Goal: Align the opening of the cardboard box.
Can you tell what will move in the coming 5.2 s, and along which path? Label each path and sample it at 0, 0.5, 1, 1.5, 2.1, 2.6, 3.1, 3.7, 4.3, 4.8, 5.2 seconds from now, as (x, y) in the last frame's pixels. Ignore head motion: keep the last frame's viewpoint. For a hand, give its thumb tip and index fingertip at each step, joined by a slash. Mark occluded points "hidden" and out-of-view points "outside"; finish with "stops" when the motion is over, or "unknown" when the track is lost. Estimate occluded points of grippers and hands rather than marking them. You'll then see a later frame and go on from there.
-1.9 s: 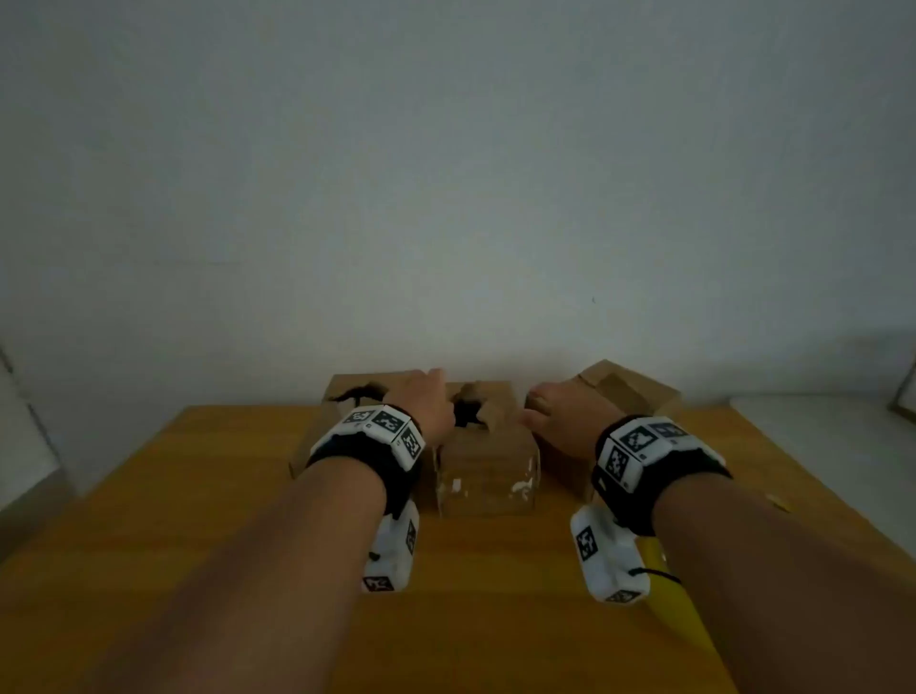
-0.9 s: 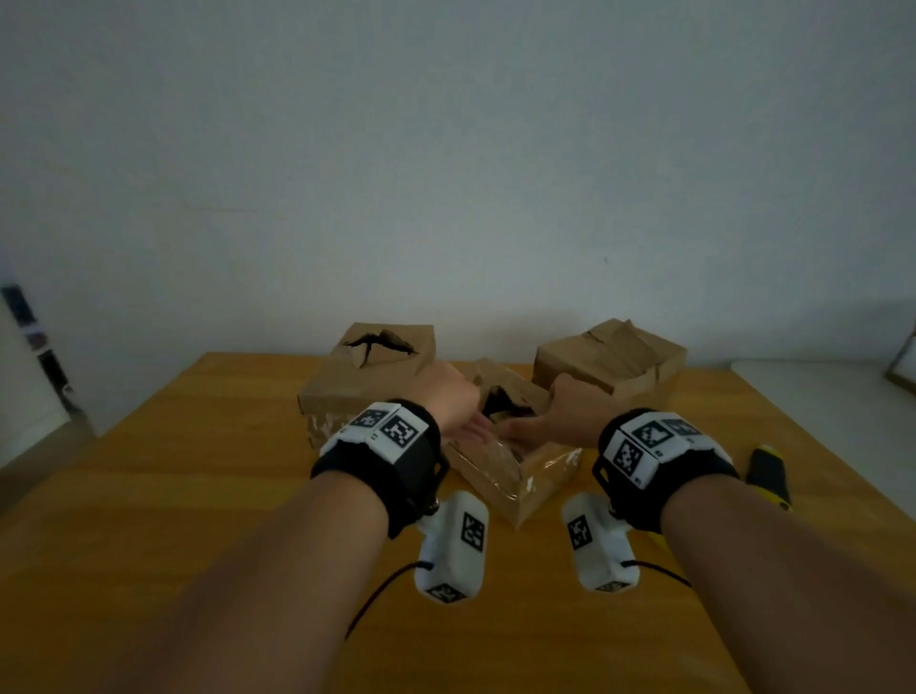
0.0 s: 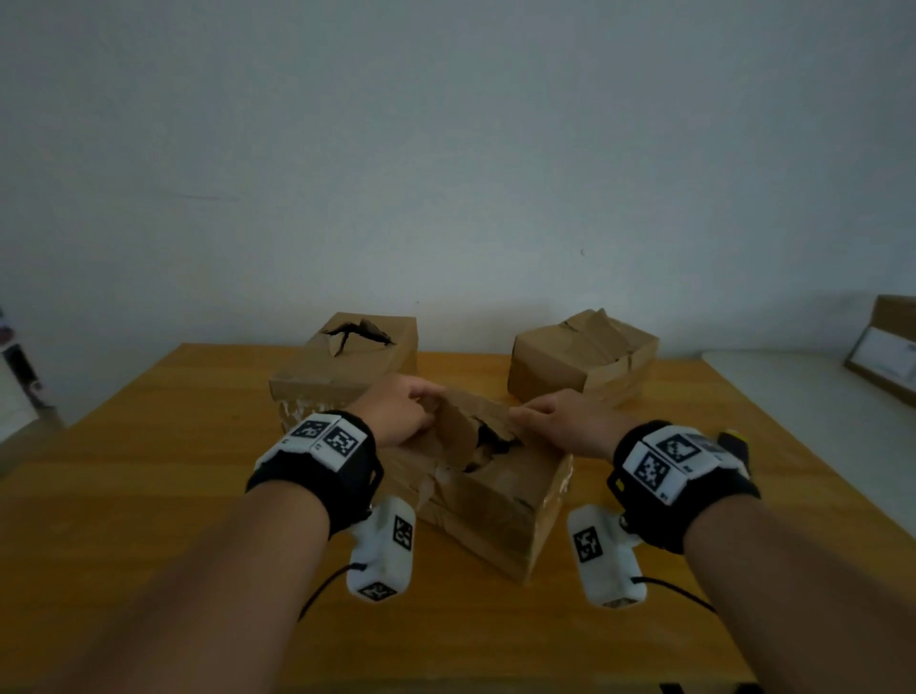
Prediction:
left hand: (428, 412)/(452, 386) (431, 414)/(453, 382) (458, 419)/(454, 387) (464, 443)/(456, 384) (462, 445)/(458, 385) (469, 451)/(454, 389) (468, 447)/(448, 386) (480, 431)/(472, 394) (478, 438)/(464, 384) (473, 455)/(481, 392) (470, 454)/(481, 398)
right hand: (505, 408)/(508, 419) (494, 431)/(528, 450) (492, 424)/(512, 436) (494, 422)/(508, 437) (484, 433)/(505, 442) (492, 426)/(503, 431) (498, 421)/(508, 443) (502, 428)/(514, 463) (505, 434)/(510, 464) (530, 404)/(551, 372) (511, 433)/(540, 414)

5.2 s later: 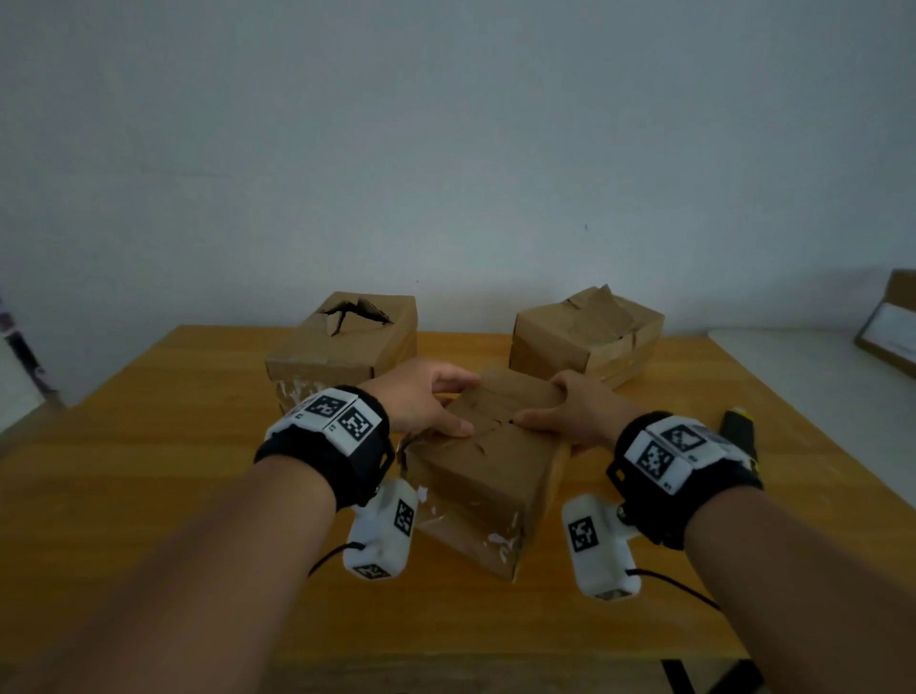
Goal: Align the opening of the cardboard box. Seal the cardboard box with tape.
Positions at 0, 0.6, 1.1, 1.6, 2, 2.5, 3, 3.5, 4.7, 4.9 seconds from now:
torn cardboard box: (487, 469) (479, 463) (500, 460) (501, 462) (502, 480) stops
yellow tape roll: hidden hidden (656, 480) (665, 462) (605, 348) (566, 348) (549, 356) (516, 354) (493, 296) (485, 302)
left hand: (470, 433)/(481, 376) (475, 424)/(449, 394) (484, 406)/(485, 381) (486, 398)/(485, 373) (546, 302)/(545, 296) (558, 293)/(531, 290) (515, 284)/(513, 293) (468, 290)/(474, 310) (432, 282)/(437, 284) (435, 321)/(443, 322)
right hand: (511, 411)/(542, 393) (528, 396)/(561, 432) (629, 437)/(669, 452) (644, 411)/(655, 422) (621, 291)/(638, 299) (552, 283)/(553, 303) (535, 313)/(536, 320) (537, 286)/(526, 301) (517, 370)/(523, 261) (498, 332)/(516, 301)

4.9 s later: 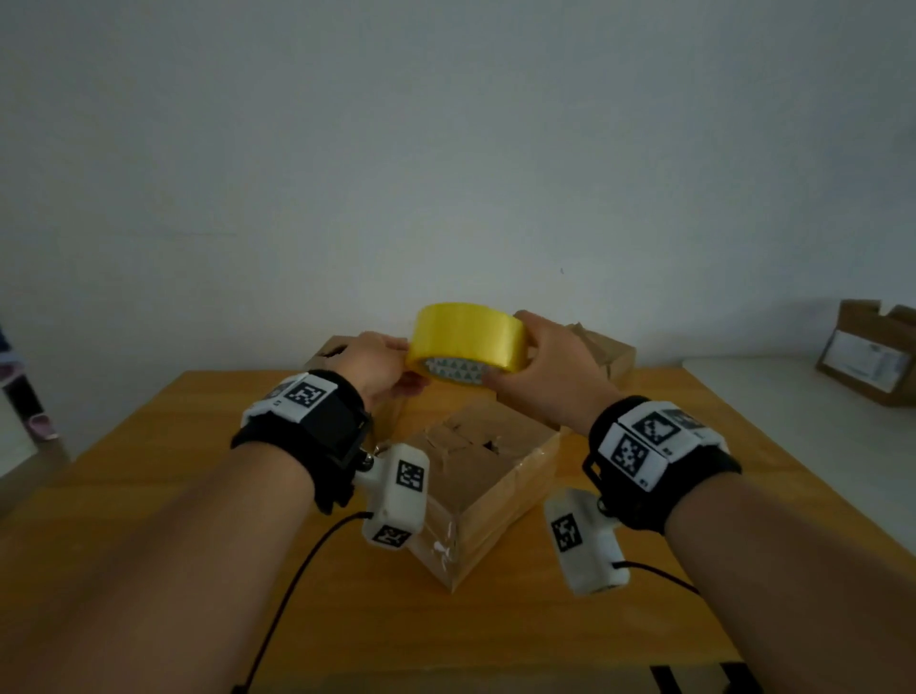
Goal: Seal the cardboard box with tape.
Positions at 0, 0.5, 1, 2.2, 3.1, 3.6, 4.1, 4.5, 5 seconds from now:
torn cardboard box: (479, 484) (479, 484) (479, 484) (439, 490) (442, 496) (455, 511) (466, 511) (454, 523) (460, 523)
yellow tape roll: (467, 343) (504, 427) (535, 478) (527, 473) (523, 470) (526, 477) (571, 539) (546, 540) (553, 534)
left hand: (424, 361)/(432, 361) (397, 406)/(391, 414) (411, 415)/(403, 432) (425, 418)/(424, 422) (454, 439)/(413, 415) (451, 433)/(419, 430) (446, 431)/(420, 432) (475, 451)/(444, 434) (503, 499)/(436, 434)
right hand: (477, 370)/(492, 342) (486, 404)/(462, 358) (478, 437)/(477, 428) (493, 444)/(513, 432) (485, 441)/(497, 440) (483, 439)/(489, 411) (502, 500)/(504, 479) (480, 511)/(505, 495) (518, 526)/(538, 494)

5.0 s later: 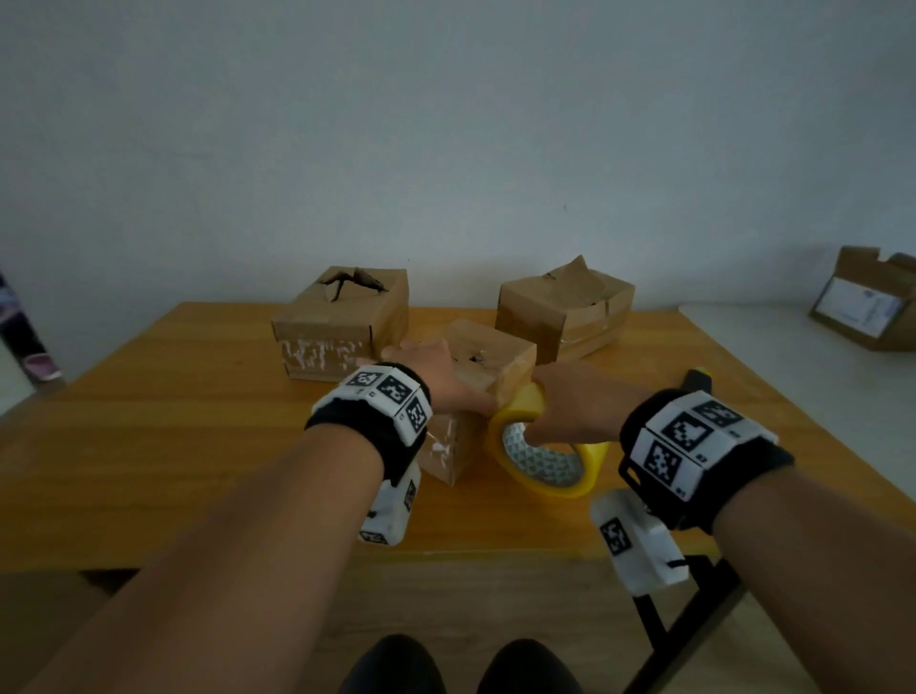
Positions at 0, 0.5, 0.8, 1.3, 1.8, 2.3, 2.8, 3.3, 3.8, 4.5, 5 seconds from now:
torn cardboard box: (465, 396) (471, 381) (460, 379) (456, 378) (455, 381) (455, 382) (464, 378) (461, 380) (454, 382) (458, 376) (441, 381)
yellow tape roll: (547, 442) (535, 325) (520, 318) (534, 325) (551, 351) (551, 356) (547, 357) (539, 364) (522, 346) (486, 310) (486, 328)
left hand: (501, 411)/(436, 356) (472, 338)/(474, 366) (460, 333)/(458, 363) (455, 340)/(443, 362) (442, 349)/(436, 372) (445, 338)/(435, 361) (459, 320)/(439, 318) (501, 401)/(444, 328) (471, 378)/(451, 364) (436, 329)/(444, 313) (421, 329)/(429, 347)
right hand: (515, 434)/(534, 407) (554, 330)/(570, 305) (546, 319)/(557, 288) (564, 320)/(575, 304) (572, 332)/(586, 319) (572, 336)/(587, 327) (573, 338)/(585, 330) (567, 343)/(576, 336) (545, 326)/(565, 308) (506, 320)/(526, 295) (506, 324)/(525, 300)

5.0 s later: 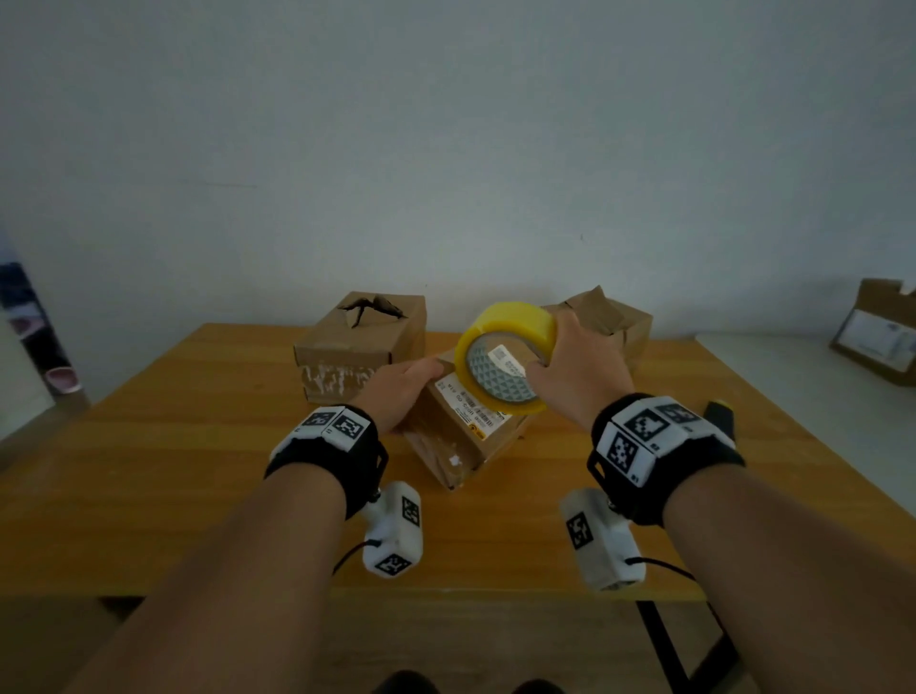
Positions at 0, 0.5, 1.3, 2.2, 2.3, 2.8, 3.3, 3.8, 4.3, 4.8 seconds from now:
torn cardboard box: (465, 415) (496, 438) (540, 451) (528, 451) (518, 450) (509, 442) (506, 442) (503, 442) (505, 423) (490, 402)
yellow tape roll: (507, 359) (537, 378) (569, 382) (550, 388) (565, 398) (588, 433) (587, 431) (590, 436) (524, 333) (482, 313)
left hand: (442, 359)/(449, 377) (436, 392)/(430, 415) (517, 382)/(489, 406) (481, 381)/(460, 398) (487, 377)/(465, 404) (495, 380)/(468, 405) (504, 390)/(494, 381) (525, 468)/(506, 391) (477, 412)/(475, 413) (490, 431)/(464, 337)
right hand: (527, 356)/(546, 332) (533, 348)/(552, 337) (573, 351)/(587, 346) (545, 372)/(518, 326) (555, 373)/(522, 331) (575, 409)/(533, 369) (573, 407)/(550, 382) (578, 407)/(537, 379) (518, 330)/(512, 257) (483, 312)/(486, 241)

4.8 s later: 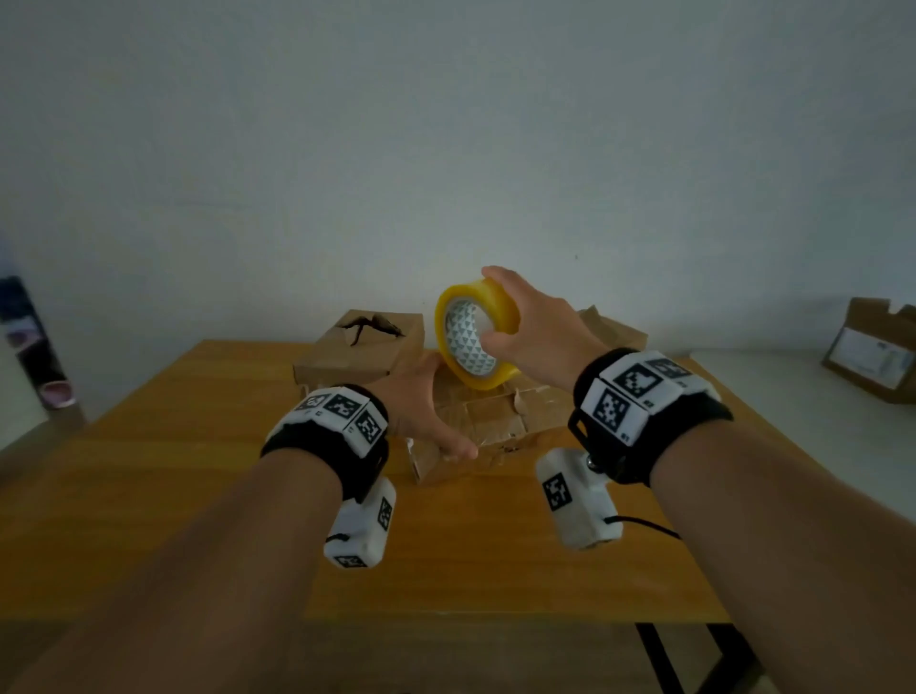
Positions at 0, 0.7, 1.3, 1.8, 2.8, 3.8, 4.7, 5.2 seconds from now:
torn cardboard box: (487, 422) (490, 440) (468, 430) (453, 429) (495, 472) (490, 469) (495, 461) (496, 462)
yellow tape roll: (479, 335) (516, 366) (559, 429) (535, 411) (537, 389) (579, 425) (599, 489) (597, 490)
left hand: (487, 452)/(461, 357) (460, 441)/(452, 373) (446, 408)/(427, 410) (443, 394)/(420, 397) (478, 416)/(470, 407) (503, 471)/(471, 385) (499, 469)/(467, 386) (518, 426)/(462, 398)
right hand: (480, 335)/(483, 265) (509, 345)/(492, 297) (531, 404)/(499, 374) (536, 406)/(498, 343) (537, 369)/(524, 330) (549, 390)/(529, 361) (558, 458)/(546, 440) (560, 461)/(546, 436)

